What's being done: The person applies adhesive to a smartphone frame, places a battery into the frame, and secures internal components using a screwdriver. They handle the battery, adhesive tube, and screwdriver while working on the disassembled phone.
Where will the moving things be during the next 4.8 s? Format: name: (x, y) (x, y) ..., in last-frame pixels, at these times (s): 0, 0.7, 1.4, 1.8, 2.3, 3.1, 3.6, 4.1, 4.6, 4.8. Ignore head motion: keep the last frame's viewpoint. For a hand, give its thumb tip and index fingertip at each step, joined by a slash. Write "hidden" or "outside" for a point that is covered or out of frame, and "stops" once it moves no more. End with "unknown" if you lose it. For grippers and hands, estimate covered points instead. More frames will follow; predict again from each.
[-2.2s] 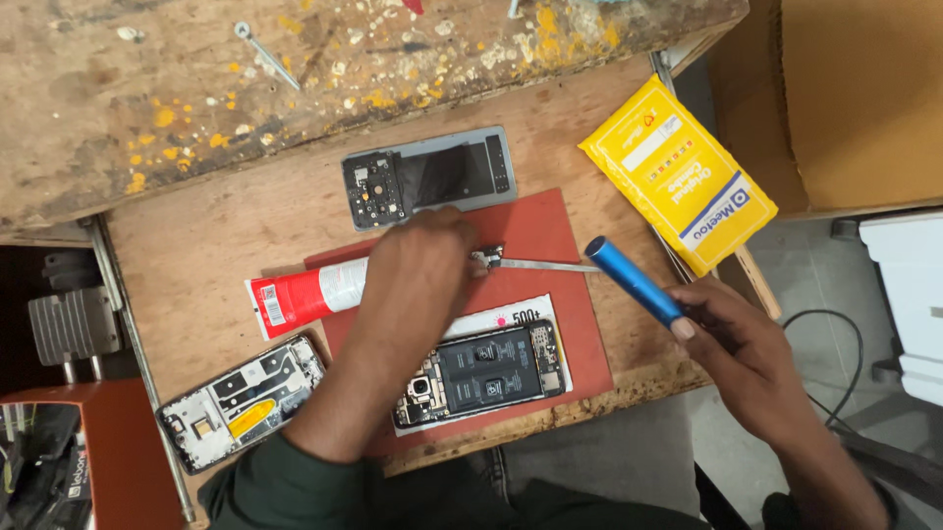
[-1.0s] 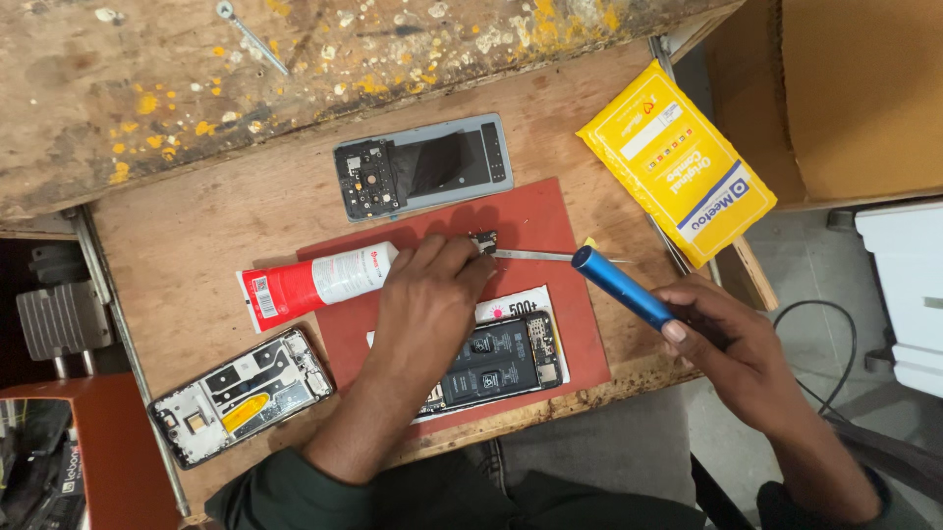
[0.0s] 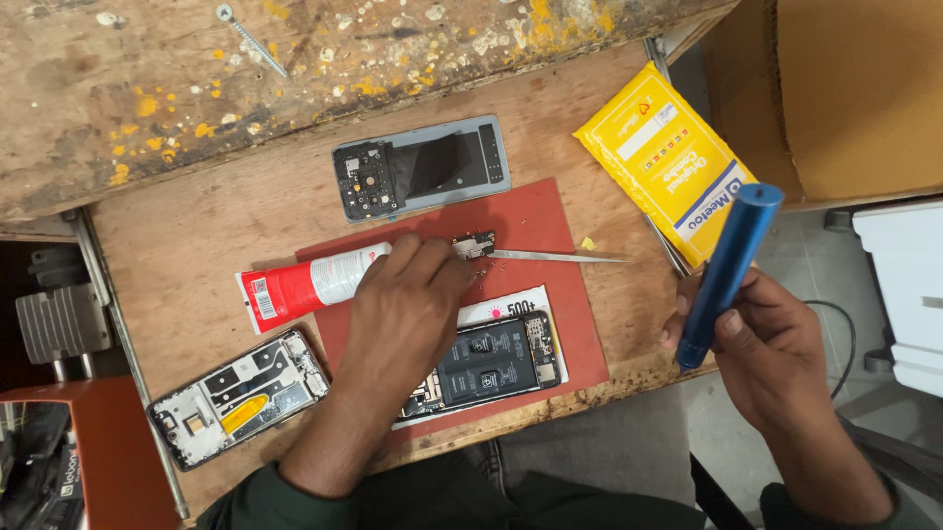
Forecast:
blue electric screwdriver: (726, 277) (763, 371) (741, 397) (703, 437) (679, 407) (639, 438) (631, 464) (641, 462) (717, 348) (718, 335)
left hand: (461, 283)/(468, 273) (571, 423)/(568, 416) (572, 451)/(566, 436) (555, 466)/(543, 426) (523, 431)/(533, 365) (523, 427)/(529, 367) (518, 428)/(526, 367) (523, 418)/(519, 366) (455, 309)/(459, 298) (472, 306)/(470, 296)
right hand: (726, 315)/(703, 287) (715, 388)/(906, 290) (682, 431)/(832, 306) (663, 450)/(794, 354) (642, 410)/(735, 341) (600, 440)/(628, 419) (586, 458)/(608, 447) (596, 473)/(608, 447) (680, 355)/(749, 318) (680, 342)/(748, 283)

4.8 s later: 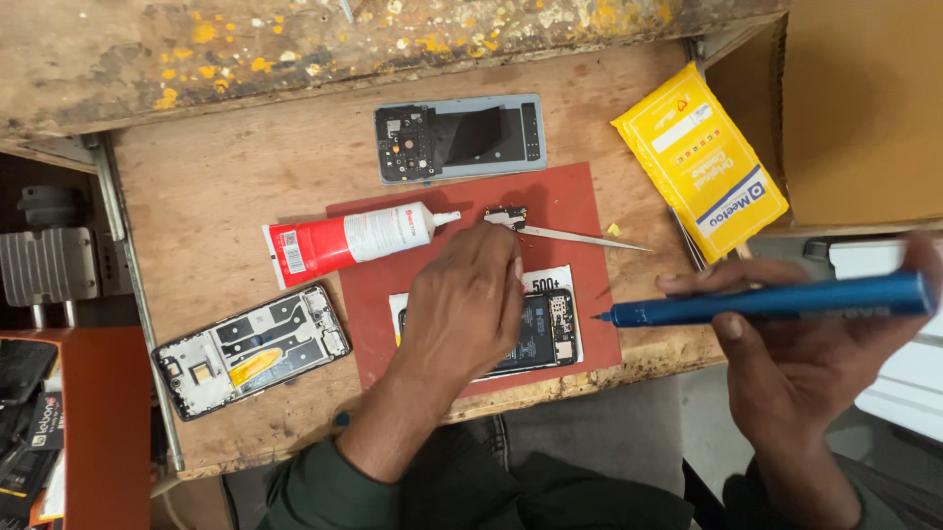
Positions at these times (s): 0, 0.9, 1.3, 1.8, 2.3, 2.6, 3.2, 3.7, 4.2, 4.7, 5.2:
blue electric screwdriver: (763, 305) (753, 288) (756, 292) (737, 302) (699, 267) (694, 265) (671, 302) (661, 305) (663, 291) (742, 275) (739, 276)
left hand: (507, 272)/(505, 262) (566, 327)/(552, 313) (564, 326)/(547, 312) (557, 328)/(543, 306) (504, 281)/(502, 268) (504, 287)/(502, 269) (503, 266)/(496, 261) (505, 275)/(502, 264) (538, 298)/(529, 295) (555, 303)/(546, 295) (552, 313)/(547, 299)
right hand: (722, 312)/(799, 254) (710, 290)/(740, 258) (702, 299)/(727, 263) (676, 310)/(733, 258) (659, 276)/(767, 231) (651, 275)/(763, 237) (626, 306)/(717, 283) (620, 312)/(704, 294) (617, 300)/(713, 268) (686, 278)/(722, 252) (681, 281)/(737, 246)

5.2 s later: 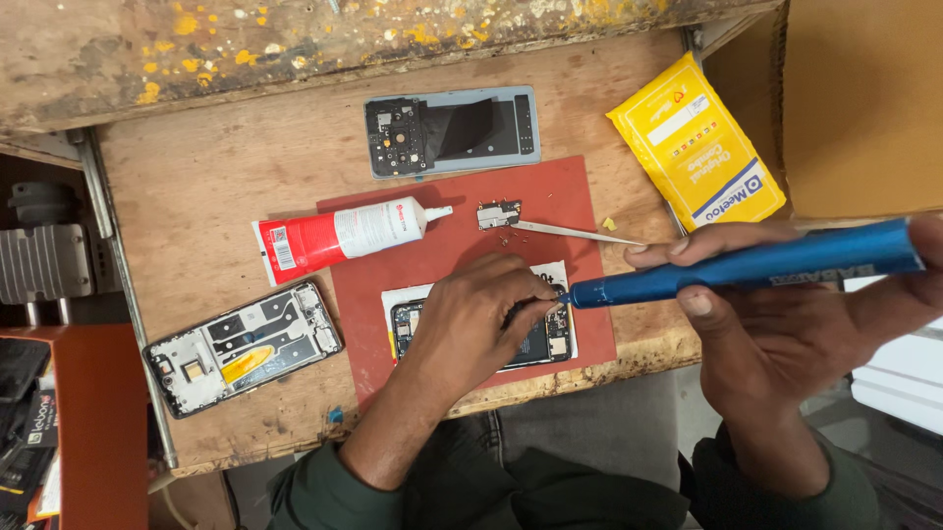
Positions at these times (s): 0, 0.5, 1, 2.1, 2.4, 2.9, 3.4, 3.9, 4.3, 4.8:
blue electric screwdriver: (743, 271) (710, 290) (683, 291) (666, 333) (715, 305) (732, 301) (735, 300) (771, 298) (777, 299) (775, 289)
left hand: (551, 308)/(545, 295) (552, 316)/(548, 292) (491, 266)/(493, 256) (486, 271)/(493, 246) (500, 262)/(495, 244) (508, 271)/(504, 269) (516, 264)/(512, 261) (556, 307)/(540, 303) (573, 330)/(557, 317) (577, 343)/(560, 325)
right hand: (682, 276)/(741, 240) (665, 303)/(791, 246) (643, 312)/(735, 258) (628, 342)/(714, 324) (673, 315)/(810, 268) (692, 310)/(836, 265) (689, 307)/(828, 260) (730, 293)/(852, 243) (748, 298)/(764, 287) (761, 292)/(770, 273)

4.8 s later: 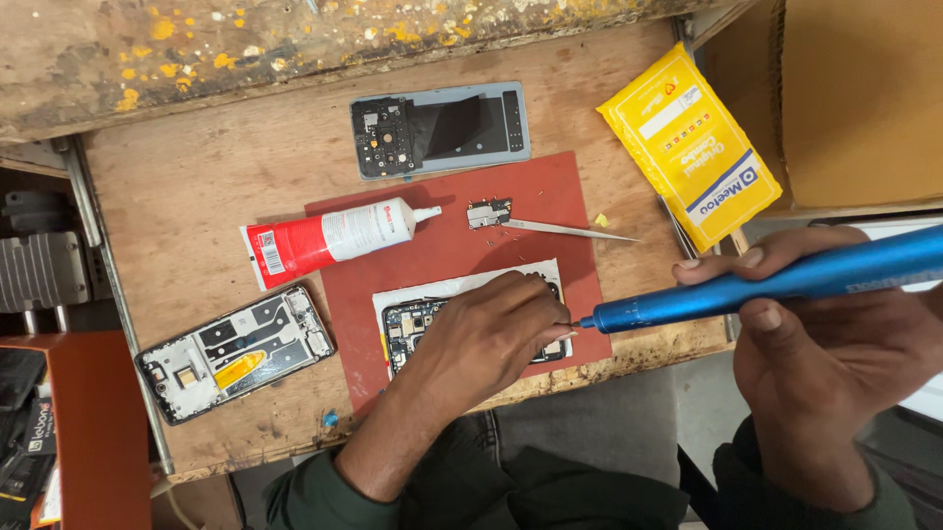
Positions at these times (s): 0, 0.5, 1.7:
blue electric screwdriver: (766, 286) (767, 285) (631, 387)
left hand: (570, 342)/(552, 324) (565, 340)/(537, 328) (477, 264)/(477, 254)
right hand: (752, 289)/(762, 269) (735, 291)/(831, 221) (598, 383)/(660, 379)

